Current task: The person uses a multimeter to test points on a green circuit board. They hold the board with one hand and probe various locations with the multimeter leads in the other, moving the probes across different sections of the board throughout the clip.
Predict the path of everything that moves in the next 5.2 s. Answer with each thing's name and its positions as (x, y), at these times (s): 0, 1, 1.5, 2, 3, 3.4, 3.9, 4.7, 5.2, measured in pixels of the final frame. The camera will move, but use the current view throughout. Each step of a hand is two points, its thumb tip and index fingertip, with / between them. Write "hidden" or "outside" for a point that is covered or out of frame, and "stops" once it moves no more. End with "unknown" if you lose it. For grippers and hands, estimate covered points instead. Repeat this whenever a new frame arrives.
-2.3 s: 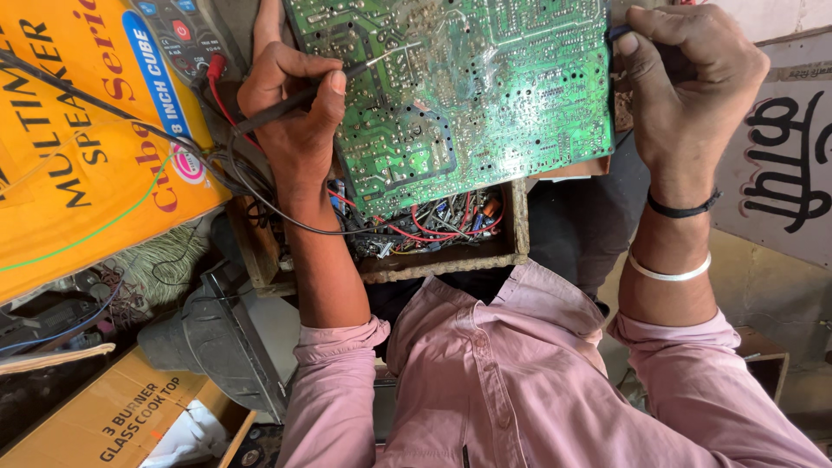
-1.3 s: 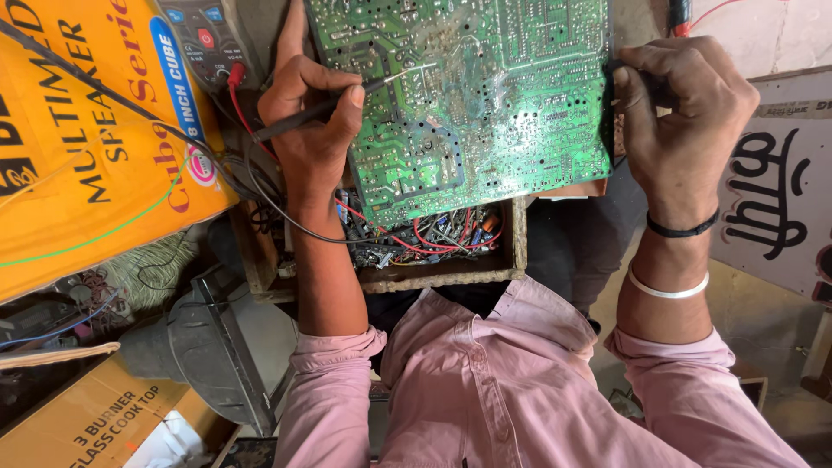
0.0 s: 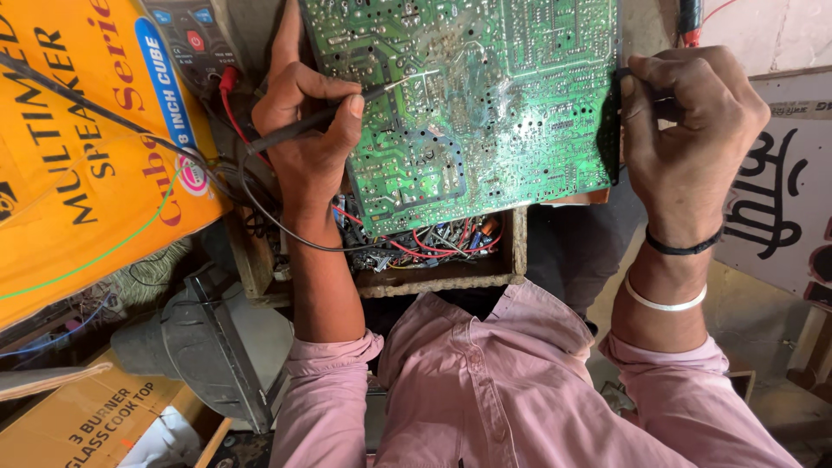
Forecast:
black multimeter probe: (316, 117) (305, 121) (295, 143) (265, 309) (296, 318) (316, 292) (287, 276) stops
black remote control: hidden hidden hidden (264, 96) (264, 96) (264, 96) (264, 96) (242, 132) (407, 307)
small blue capacitor: (623, 74) (516, 125) (497, 137) (473, 143) (474, 155) (470, 150) (459, 147) (461, 152) (466, 151)
left hand: (352, 103)/(346, 102) (346, 100)/(341, 101) (332, 121)/(336, 101) (253, 325)/(279, 250) (284, 310)/(317, 252) (341, 262)/(334, 248) (225, 262)/(211, 243) (286, 170)/(224, 178) (386, 298)/(419, 282)
right hand: (636, 83)/(639, 82) (526, 134)/(530, 128) (509, 141)/(511, 127) (490, 148)/(489, 133) (493, 152)/(479, 149) (491, 150)/(479, 145) (482, 144)/(469, 141) (472, 150)/(467, 144) (482, 149)/(473, 144)

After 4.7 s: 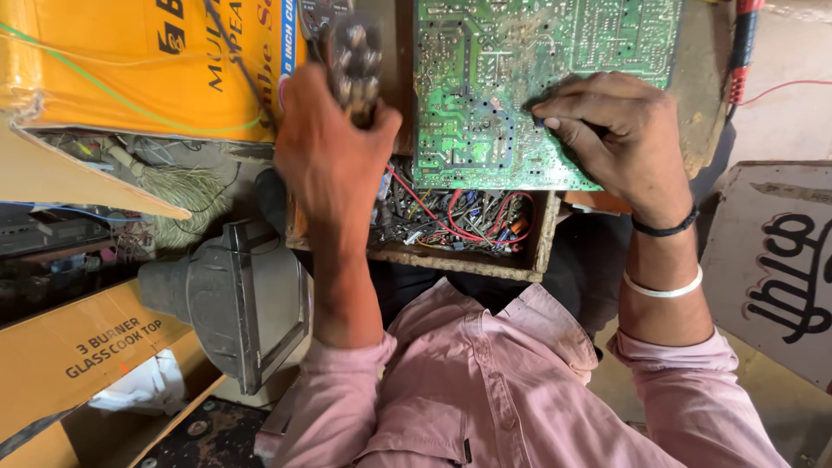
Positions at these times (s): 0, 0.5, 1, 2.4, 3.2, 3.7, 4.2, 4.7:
black remote control: (354, 72) (440, 274) (475, 280) (487, 275) (487, 274) (487, 273) (406, 224) (377, 156)
small blue capacitor: (538, 118) (552, 120) (552, 121) (548, 118) (546, 121) (549, 123) (617, 192) hidden
left hand: (385, 104)/(339, 92) (429, 249)/(460, 247) (465, 233)/(499, 234) (471, 228)/(497, 232) (475, 231)/(502, 233) (474, 231)/(500, 233) (401, 208)/(410, 189) (381, 158)/(375, 116)
right hand: (548, 119)/(546, 111) (557, 118)/(551, 110) (563, 119)/(553, 110) (562, 118)/(552, 108) (556, 113)/(551, 104) (560, 113)/(556, 103) (635, 178)/(634, 178) (524, 273)/(515, 262)

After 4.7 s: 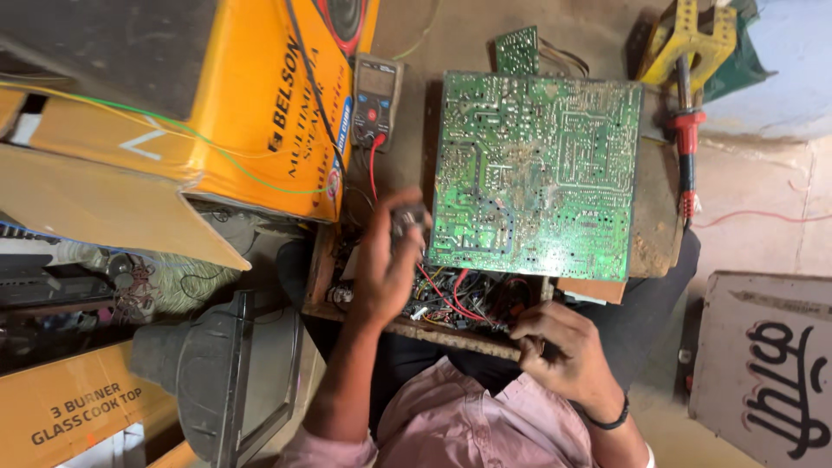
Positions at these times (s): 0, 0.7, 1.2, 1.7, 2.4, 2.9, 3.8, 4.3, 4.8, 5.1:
black multimeter probe: (380, 269) (380, 269) (380, 269) (380, 269) (385, 276) (391, 269) (309, 280) (321, 281) (419, 218) (445, 182)
red multimeter probe: hidden (444, 274) (444, 274) (444, 274) (469, 280) (489, 285) (684, 379) (731, 364) (794, 344) (647, 210)
black remote control: (410, 227) (390, 326) (345, 266) (348, 291) hidden hidden (444, 268) (444, 268) hidden hidden
left hand: (415, 230)/(414, 197) (399, 333)/(398, 291) (359, 269)/(317, 237) (353, 294)/(335, 259) (381, 285)/(371, 265) (405, 265)/(393, 257) (332, 283)/(314, 266) (336, 302)/(313, 241) (409, 249)/(419, 216) (448, 181)/(467, 119)
right hand: (526, 344)/(519, 332) (433, 140)/(430, 119) (456, 351)/(454, 332) (461, 308)/(455, 285) (460, 282)/(457, 260) (485, 320)/(507, 315) (684, 461)/(620, 433) outside (677, 370)/(635, 344) (615, 191)/(612, 182)

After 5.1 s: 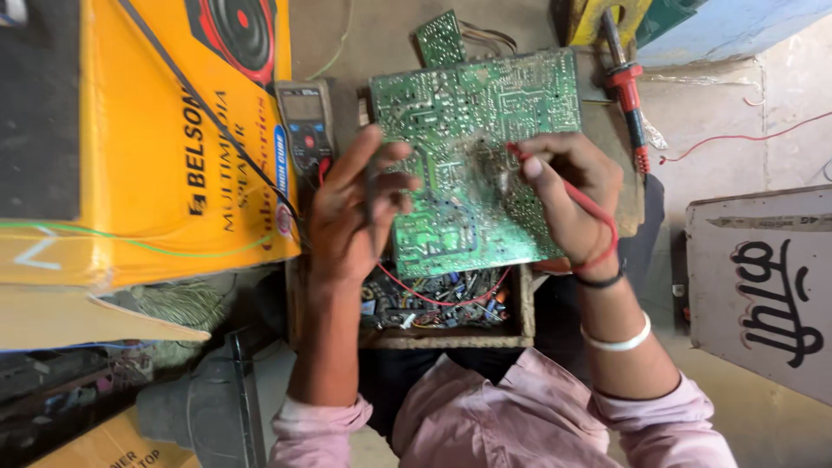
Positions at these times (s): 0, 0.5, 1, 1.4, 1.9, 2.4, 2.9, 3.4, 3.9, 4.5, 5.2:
black multimeter probe: (370, 195) (394, 103) (378, 97) (393, 103) (414, 109) stops
red multimeter probe: (559, 185) (539, 161) (518, 133) (515, 128) (516, 121) (504, 104) (507, 108) (506, 109) (500, 108) (504, 108) (508, 108)
left hand: (366, 200)/(371, 130) (419, 109)/(431, 92) (410, 103)/(422, 93) (418, 106)/(430, 101) (436, 117)/(444, 115) (439, 111)/(448, 112) stops
right hand: (536, 163)/(533, 154) (526, 149)/(508, 139) (509, 145)/(516, 131) (514, 137)/(516, 117) (514, 134)/(515, 103) (508, 125)/(504, 94) stops

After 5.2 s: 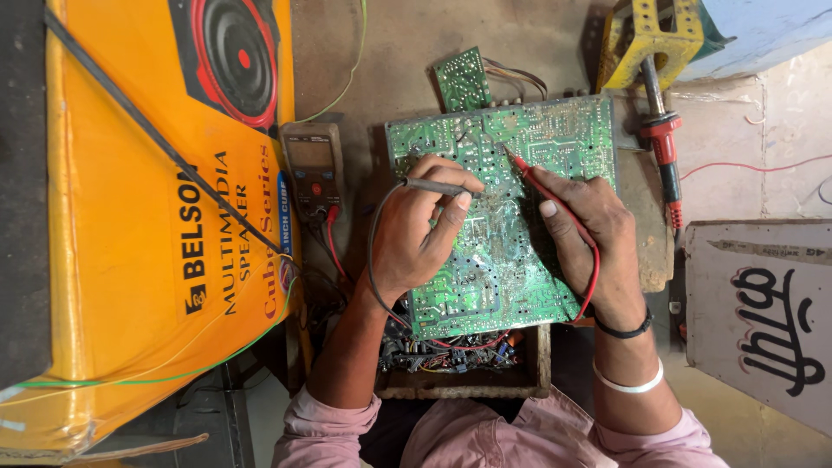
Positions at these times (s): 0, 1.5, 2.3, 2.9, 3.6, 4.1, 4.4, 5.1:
black multimeter probe: (439, 187) (452, 200) (444, 197) (438, 207) stops
red multimeter probe: (550, 198) (629, 272) (612, 286) (612, 290) (605, 287) (599, 305) (600, 298) (602, 297)
left hand: (469, 192)/(477, 186) (485, 213)/(488, 203) (478, 211)/(483, 204) stops
right hand: (545, 204)/(542, 172) (603, 243)/(601, 231) (593, 254)/(583, 245) (590, 257)/(588, 252) (582, 260)/(580, 252) (568, 279)/(571, 272) (569, 269)/(571, 263) (567, 267)/(571, 261)

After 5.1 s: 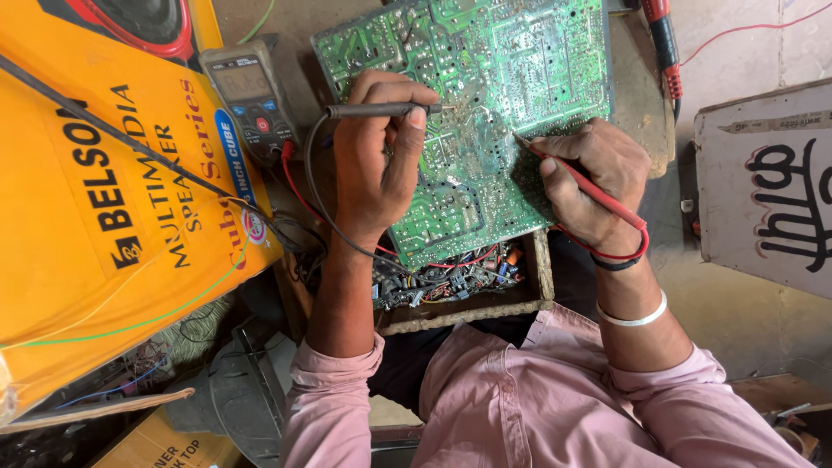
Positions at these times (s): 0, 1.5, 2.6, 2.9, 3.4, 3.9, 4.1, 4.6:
red multimeter probe: (585, 185) (560, 211) (603, 218) (602, 214) (610, 203) (635, 211) (625, 211) (624, 212)
right hand: (542, 158)/(547, 152) (515, 200)/(509, 188) (564, 184)/(560, 184) (561, 188)/(558, 182) (567, 187)/(559, 170) (581, 192)/(567, 186) (572, 198)/(563, 187) (568, 198)/(564, 189)

